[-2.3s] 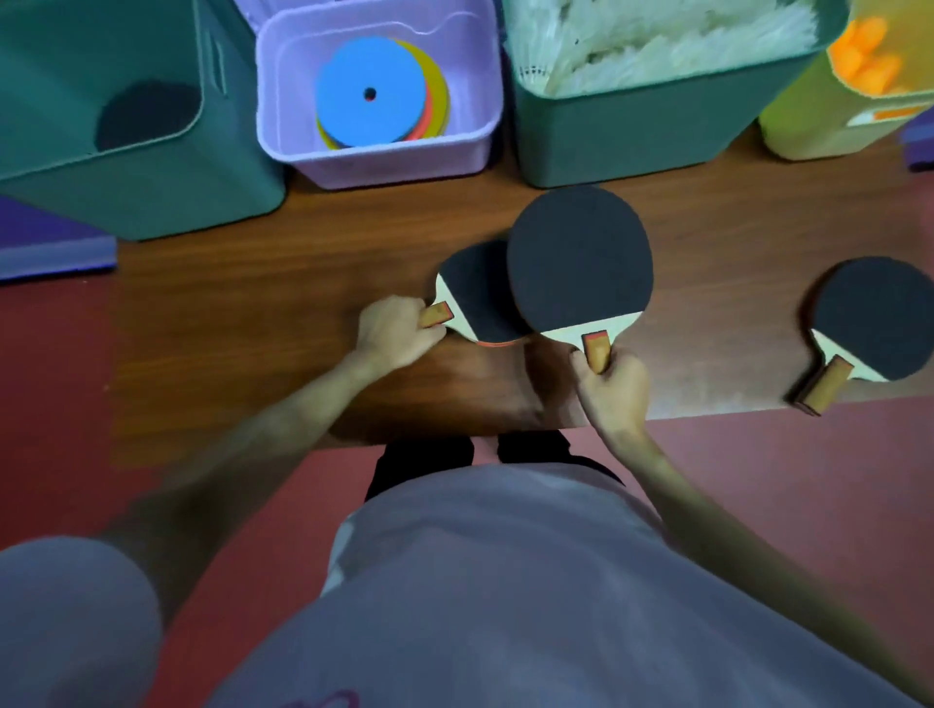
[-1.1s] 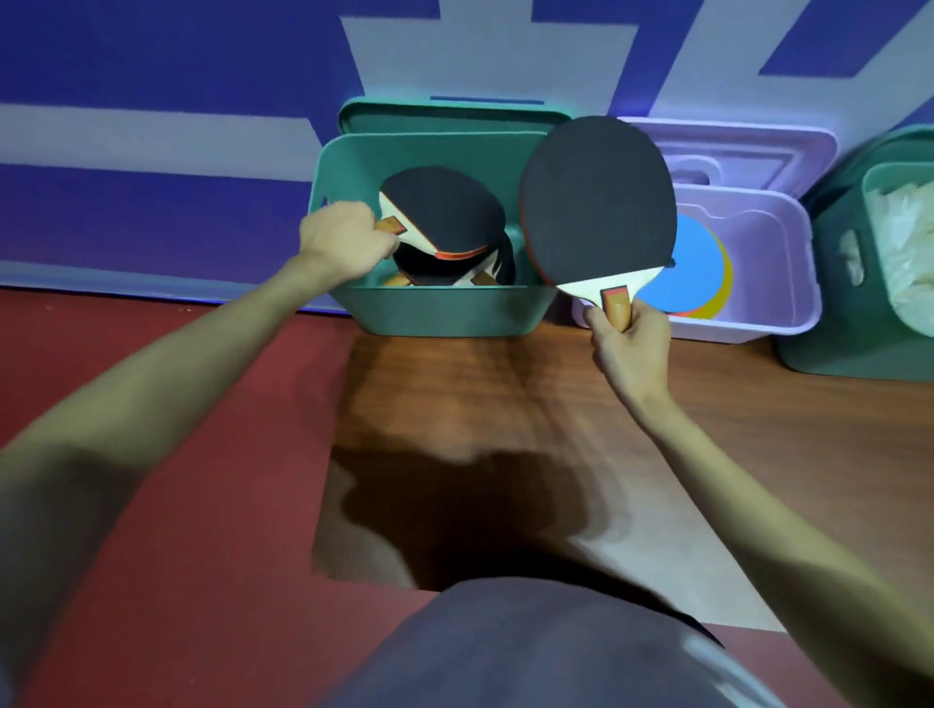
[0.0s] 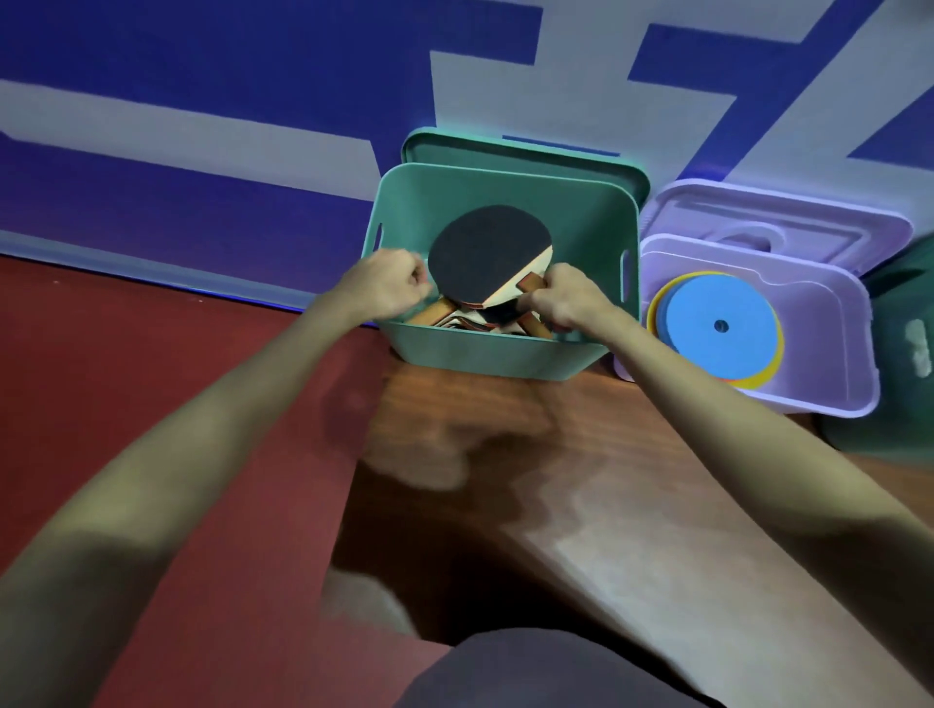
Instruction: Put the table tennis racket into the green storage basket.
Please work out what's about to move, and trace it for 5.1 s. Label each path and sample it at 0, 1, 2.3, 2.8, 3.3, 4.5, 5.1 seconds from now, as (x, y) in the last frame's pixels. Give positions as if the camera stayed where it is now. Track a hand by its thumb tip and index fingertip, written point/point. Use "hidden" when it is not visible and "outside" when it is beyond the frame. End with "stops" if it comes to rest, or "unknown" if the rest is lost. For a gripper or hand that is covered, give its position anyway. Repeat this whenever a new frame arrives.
black table tennis racket: hidden hidden outside outside (793, 488) (502, 251) (493, 268)
left hand: (422, 282)/(420, 287) (625, 387)/(637, 371) outside (882, 530)/(853, 538) (695, 476)/(681, 465) (469, 258)/(450, 222) (447, 197)/(451, 178)
right hand: (517, 308)/(536, 313) (779, 439)/(774, 428) outside outside (782, 564)/(787, 512) (555, 255)/(559, 256) (567, 225)/(569, 205)

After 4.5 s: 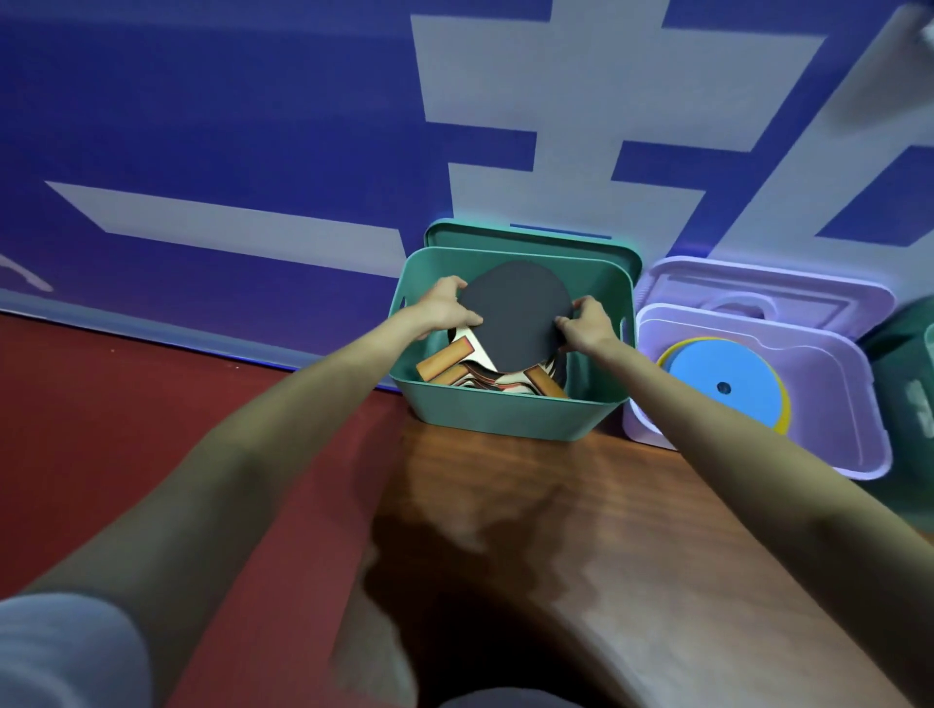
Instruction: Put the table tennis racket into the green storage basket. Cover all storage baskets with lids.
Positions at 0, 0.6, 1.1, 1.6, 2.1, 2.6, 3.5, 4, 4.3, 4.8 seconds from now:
green basket lid: (534, 242) (534, 242) (525, 246) (525, 241) (528, 216) (517, 303) (514, 318) stops
left hand: (481, 325)/(465, 294) (462, 273)/(466, 258) (455, 232)/(464, 227) (464, 228)/(470, 222) (439, 196)/(462, 174) (448, 355)/(454, 333) (447, 388)/(451, 375) (379, 343)/(371, 331) (391, 341)/(389, 346) (385, 343)/(384, 343)
right hand: (560, 322)/(564, 322) (569, 296)/(570, 279) (619, 270)/(604, 256) (619, 255)/(604, 238) (631, 196)/(630, 182) (595, 370)/(592, 349) (581, 401)/(579, 379) (603, 366)/(616, 345) (619, 361)/(630, 348) (626, 369)/(625, 352)

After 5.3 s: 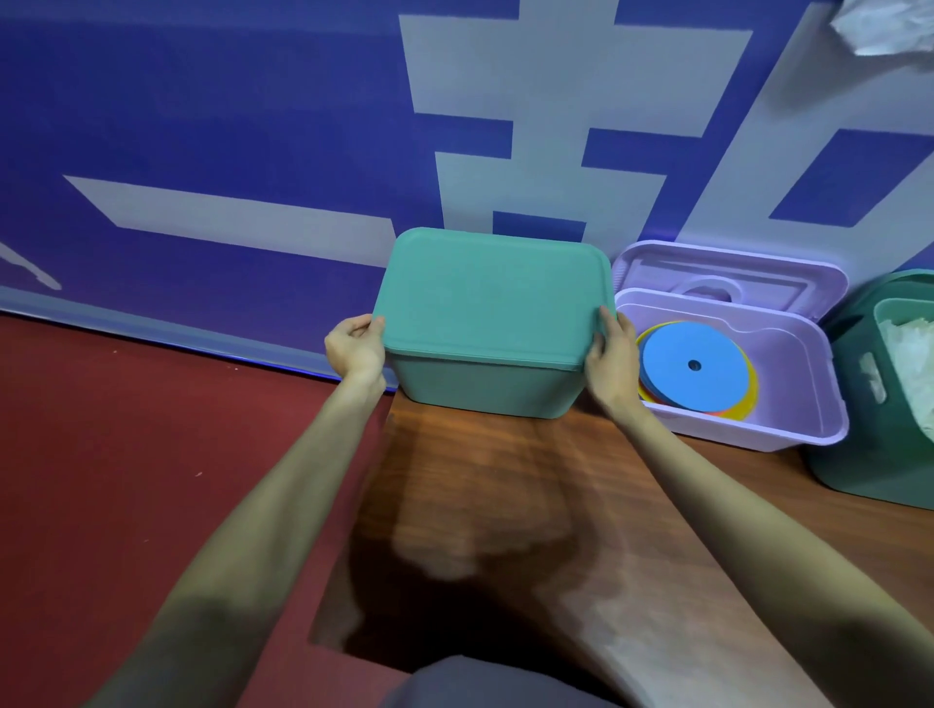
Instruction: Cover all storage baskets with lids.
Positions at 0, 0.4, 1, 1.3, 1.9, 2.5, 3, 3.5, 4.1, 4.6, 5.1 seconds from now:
purple lid with handle: (728, 279) (728, 279) (728, 279) (728, 279) (728, 279) (743, 273) (735, 277) (761, 260) (746, 311) (721, 338) (723, 352)
left hand: (379, 323)/(375, 320) (378, 322)/(383, 332) (374, 324)/(369, 305) (380, 329)/(385, 293) (437, 305)/(437, 270) (679, 268)/(693, 236) (658, 260)/(677, 245) (664, 242)/(692, 226) (659, 328)/(680, 322) (650, 375)/(661, 352) (647, 394)/(659, 374)
right hand: (592, 337)/(594, 314) (593, 339)/(592, 324) (583, 350)/(592, 320) (583, 347)/(594, 321) (636, 348)/(652, 321) (814, 300)/(826, 260) (830, 281)/(820, 270) (879, 254)/(866, 236) (863, 356)/(836, 347) (828, 430)/(806, 404) (827, 445)/(805, 421)

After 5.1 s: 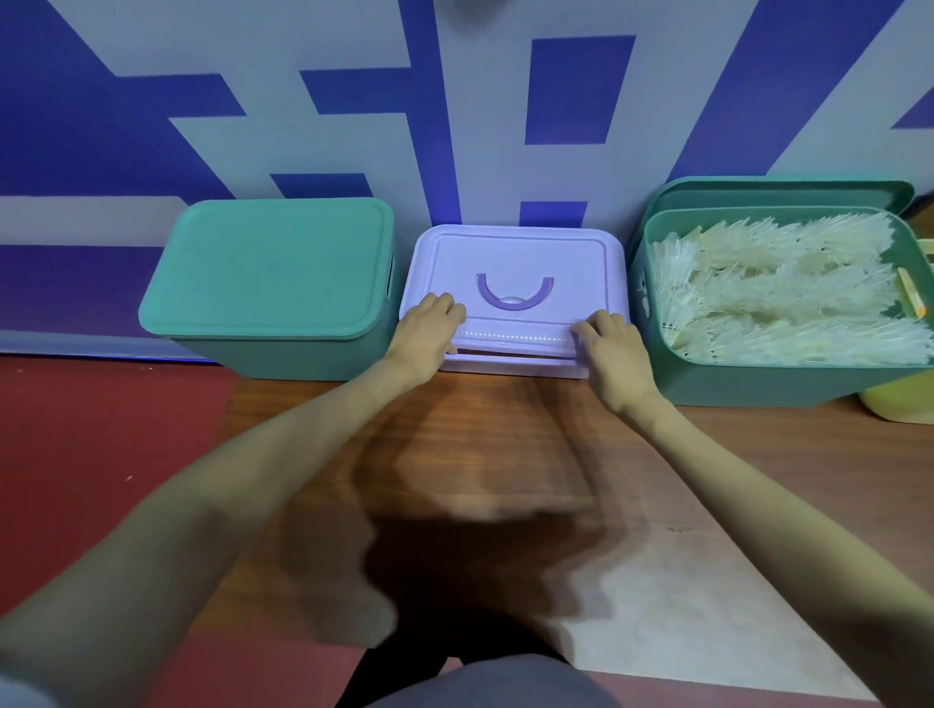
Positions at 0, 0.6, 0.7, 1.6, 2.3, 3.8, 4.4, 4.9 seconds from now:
green basket lid: (778, 194) (778, 194) (778, 194) (778, 194) (725, 200) (786, 202) (769, 274) (772, 281)
left hand: (443, 343)/(453, 322) (453, 355)/(460, 333) (450, 353)/(460, 334) (521, 279)/(529, 248) (716, 195)/(711, 168) (794, 186)/(787, 175) (749, 351)/(736, 341) (721, 366)/(719, 362)
right hand: (606, 366)/(586, 346) (612, 378)/(590, 358) (610, 379)/(589, 360) (693, 316)/(706, 274) (867, 227)/(873, 186) outside (893, 362)/(890, 342) (889, 374)/(884, 356)

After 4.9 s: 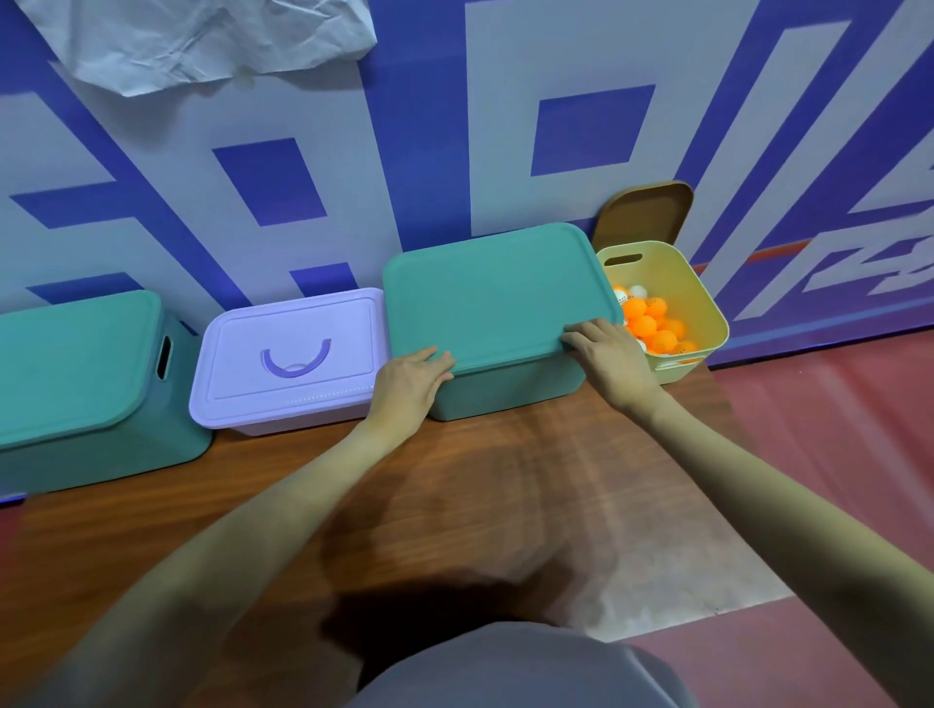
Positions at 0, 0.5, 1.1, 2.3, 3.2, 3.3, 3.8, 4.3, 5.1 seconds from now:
small brown lid: (642, 216) (642, 216) (642, 216) (642, 216) (644, 213) (651, 208) (686, 234) (660, 287) (651, 300)
left hand: (446, 375)/(445, 372) (450, 370)/(446, 364) (433, 331)/(407, 300) (541, 256)/(518, 236) (631, 182)/(624, 177) (637, 176)/(630, 169) (674, 241)/(669, 232) (647, 354)/(650, 329) (641, 358)/(647, 338)
right hand: (578, 352)/(570, 340) (572, 350)/(571, 343) (563, 299)/(568, 292) (616, 243)/(611, 215) (692, 183)/(690, 169) (700, 183)/(701, 164) (753, 214)/(747, 210) (737, 329)/(716, 303) (733, 356)/(706, 329)

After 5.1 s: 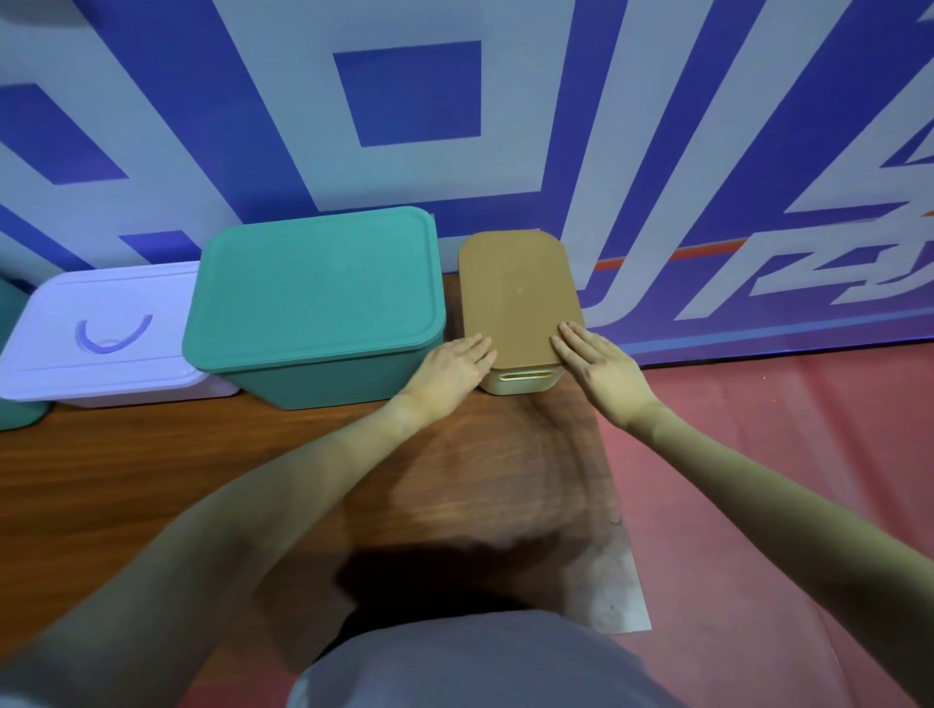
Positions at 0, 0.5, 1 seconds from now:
right hand: (589, 371)/(560, 338) (588, 376)/(560, 340) (558, 363)/(561, 355)

